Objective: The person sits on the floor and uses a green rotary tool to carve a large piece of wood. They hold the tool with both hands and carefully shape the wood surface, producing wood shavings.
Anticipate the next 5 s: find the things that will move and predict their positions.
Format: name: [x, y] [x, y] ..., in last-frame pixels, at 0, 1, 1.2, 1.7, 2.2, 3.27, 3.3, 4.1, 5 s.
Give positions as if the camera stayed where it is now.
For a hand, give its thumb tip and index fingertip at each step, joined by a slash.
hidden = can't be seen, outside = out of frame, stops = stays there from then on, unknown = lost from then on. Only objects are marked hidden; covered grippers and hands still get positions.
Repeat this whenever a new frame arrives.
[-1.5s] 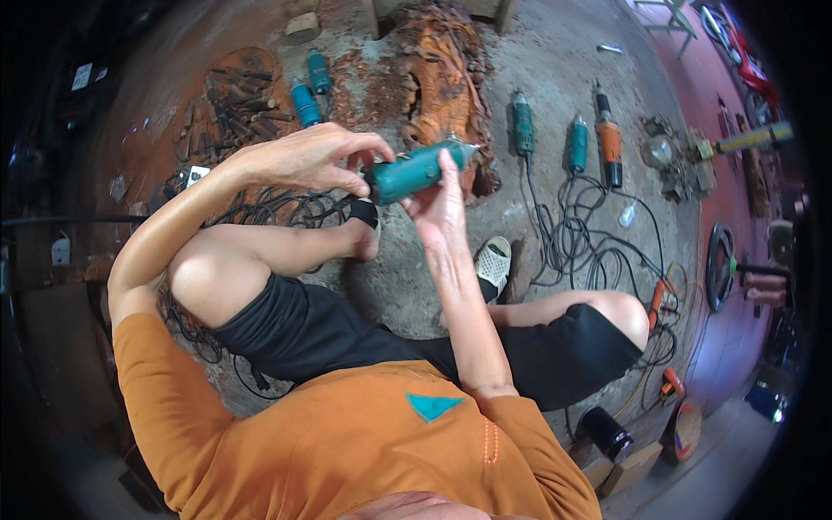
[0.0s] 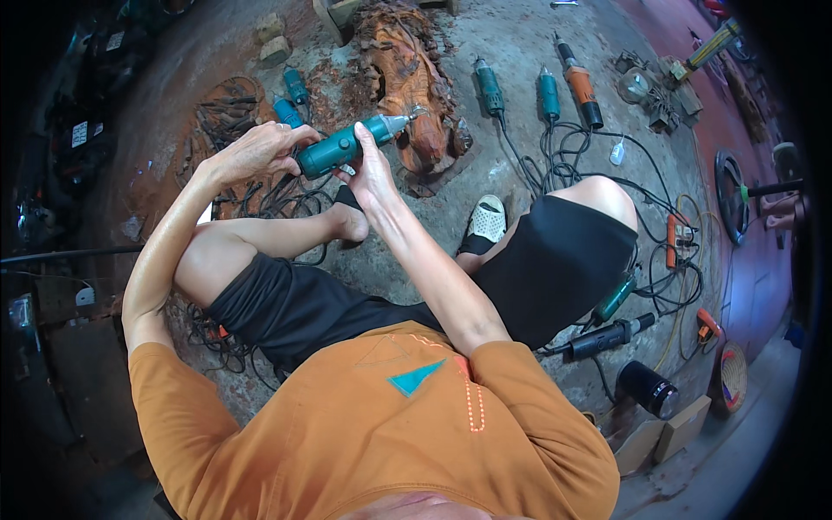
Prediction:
green rotary carving tool: [348, 144] [340, 156] [344, 152] [357, 140] [362, 139] [361, 143] [361, 142] [367, 134] [367, 134]
left hand: [296, 172]/[314, 140] [300, 182]/[319, 144] [326, 178]/[338, 135] [339, 155]/[352, 123] [346, 151]/[360, 121] [343, 153]/[360, 126] [342, 153]/[361, 125] [344, 147]/[370, 116] [342, 147]/[369, 116]
right hand: [363, 123]/[347, 136] [362, 139]/[341, 149] [363, 138]/[342, 146] [375, 129]/[350, 135] [381, 128]/[353, 135] [381, 133]/[354, 135] [381, 133]/[354, 135] [389, 125]/[366, 130] [395, 120]/[366, 129]

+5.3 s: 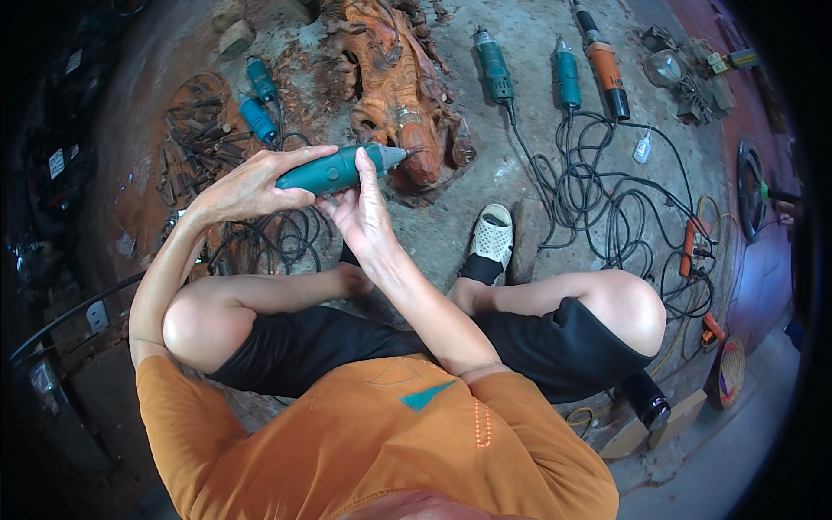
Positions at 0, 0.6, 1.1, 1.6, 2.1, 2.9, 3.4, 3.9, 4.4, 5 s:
green rotary carving tool: [334, 170] [329, 174] [322, 178] [319, 179] [322, 174] [328, 178] [327, 162] [338, 164] [337, 170] [340, 176]
left hand: [305, 202]/[334, 145] [296, 205]/[325, 149] [291, 210]/[318, 153] [289, 210]/[316, 156] [293, 203]/[317, 151] [298, 207]/[322, 154] [304, 190]/[319, 139] [316, 194]/[330, 142] [313, 199]/[330, 148] [312, 205]/[330, 154]
right hand: [368, 150]/[339, 154] [371, 149]/[345, 157] [361, 154]/[339, 160] [360, 155]/[335, 163] [363, 148]/[333, 157] [369, 152]/[339, 160] [366, 133]/[334, 144] [375, 135]/[343, 143] [376, 140]/[343, 148] [377, 146]/[345, 153]

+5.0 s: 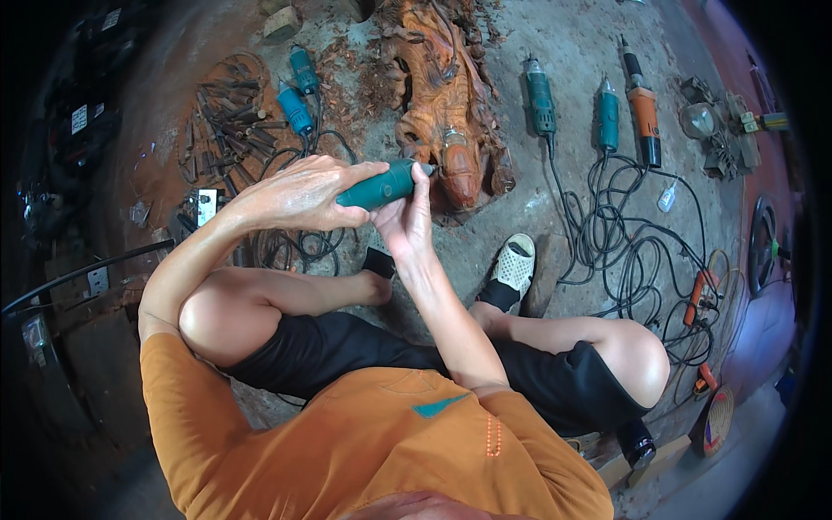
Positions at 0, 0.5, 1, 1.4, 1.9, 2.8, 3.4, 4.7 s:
green rotary carving tool: [382, 187] [381, 180] [373, 187] [370, 167] [394, 142] [400, 154] [392, 164] [376, 158]
left hand: [354, 215]/[376, 165] [353, 212]/[375, 159] [346, 216]/[370, 163] [354, 207]/[364, 141] [389, 183]/[384, 119] [401, 199]/[384, 141] [389, 206]/[377, 151] [361, 203]/[378, 141]
right hand: [422, 163]/[388, 164] [418, 158]/[382, 159] [416, 164]/[383, 166] [402, 130]/[382, 142] [418, 103]/[404, 118] [414, 114]/[402, 131] [406, 123]/[393, 144] [421, 118]/[393, 131]

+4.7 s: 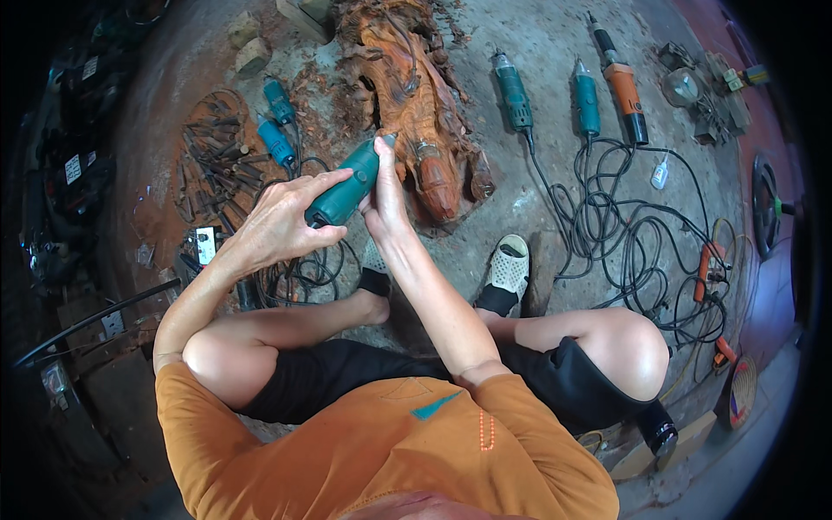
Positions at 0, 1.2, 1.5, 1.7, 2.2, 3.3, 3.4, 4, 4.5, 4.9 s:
green rotary carving tool: [348, 185] [350, 201] [353, 207] [356, 209] [357, 208] [335, 188] [332, 183] [310, 131] [316, 119] [315, 115]
left hand: [337, 233]/[346, 169] [330, 246]/[348, 186] [330, 253]/[353, 194] [330, 254]/[352, 195] [330, 258]/[350, 198] [312, 243]/[323, 165] [311, 240]/[320, 161] [299, 164]/[292, 125] [309, 142]/[298, 114] [309, 138]/[297, 111]
right hand: [388, 137]/[365, 153] [397, 156]/[370, 174] [399, 164]/[375, 181] [399, 166]/[376, 182] [399, 167]/[377, 178] [358, 150]/[347, 157] [355, 145]/[346, 153] [321, 101]/[327, 113] [323, 86]/[328, 100] [323, 83]/[326, 97]

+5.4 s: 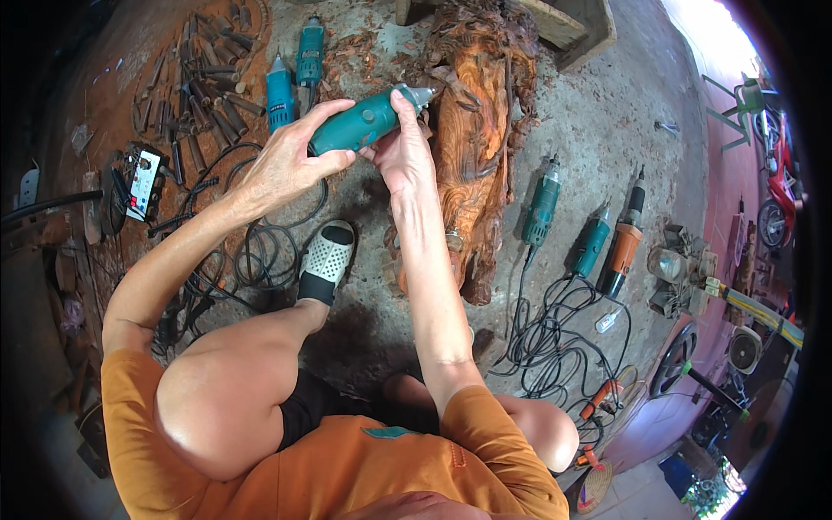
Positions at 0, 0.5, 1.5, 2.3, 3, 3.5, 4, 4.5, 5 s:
green rotary carving tool: [365, 122] [368, 127] [367, 137] [366, 144] [364, 152] [363, 160] [359, 169] [356, 178] [355, 183]
left hand: [350, 158]/[351, 105] [352, 164]/[355, 108] [344, 175]/[355, 116] [342, 186]/[354, 123] [334, 192]/[353, 130] [327, 202]/[353, 135] [321, 214]/[350, 143] [317, 226]/[346, 153] [317, 232]/[345, 158]
right hand: [399, 91]/[384, 98] [403, 96]/[385, 103] [409, 107]/[389, 114] [419, 118]/[397, 117] [420, 129]/[396, 126] [420, 139]/[394, 133] [416, 149]/[391, 142] [414, 157]/[393, 151] [413, 163]/[392, 157]

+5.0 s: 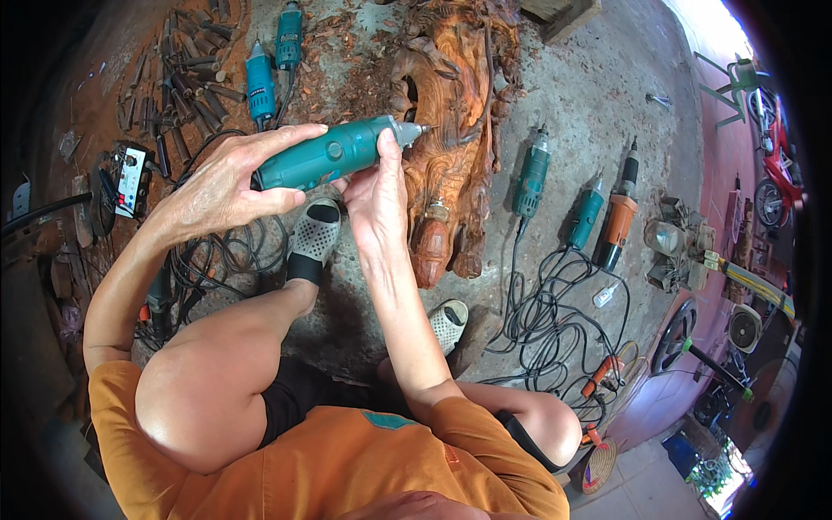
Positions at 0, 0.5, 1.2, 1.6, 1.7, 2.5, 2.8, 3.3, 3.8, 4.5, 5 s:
green rotary carving tool: [330, 155] [328, 164] [331, 171] [330, 165] [331, 167] [329, 179] [335, 184] [324, 171] [329, 123] [338, 116] [339, 118]
left hand: [292, 206]/[319, 130] [293, 217]/[315, 138] [298, 223]/[314, 146] [298, 215]/[315, 138] [299, 216]/[315, 138] [294, 233]/[313, 154] [300, 236]/[320, 159] [292, 223]/[308, 146] [302, 167]/[312, 102] [317, 156]/[321, 101] [318, 159]/[325, 101]

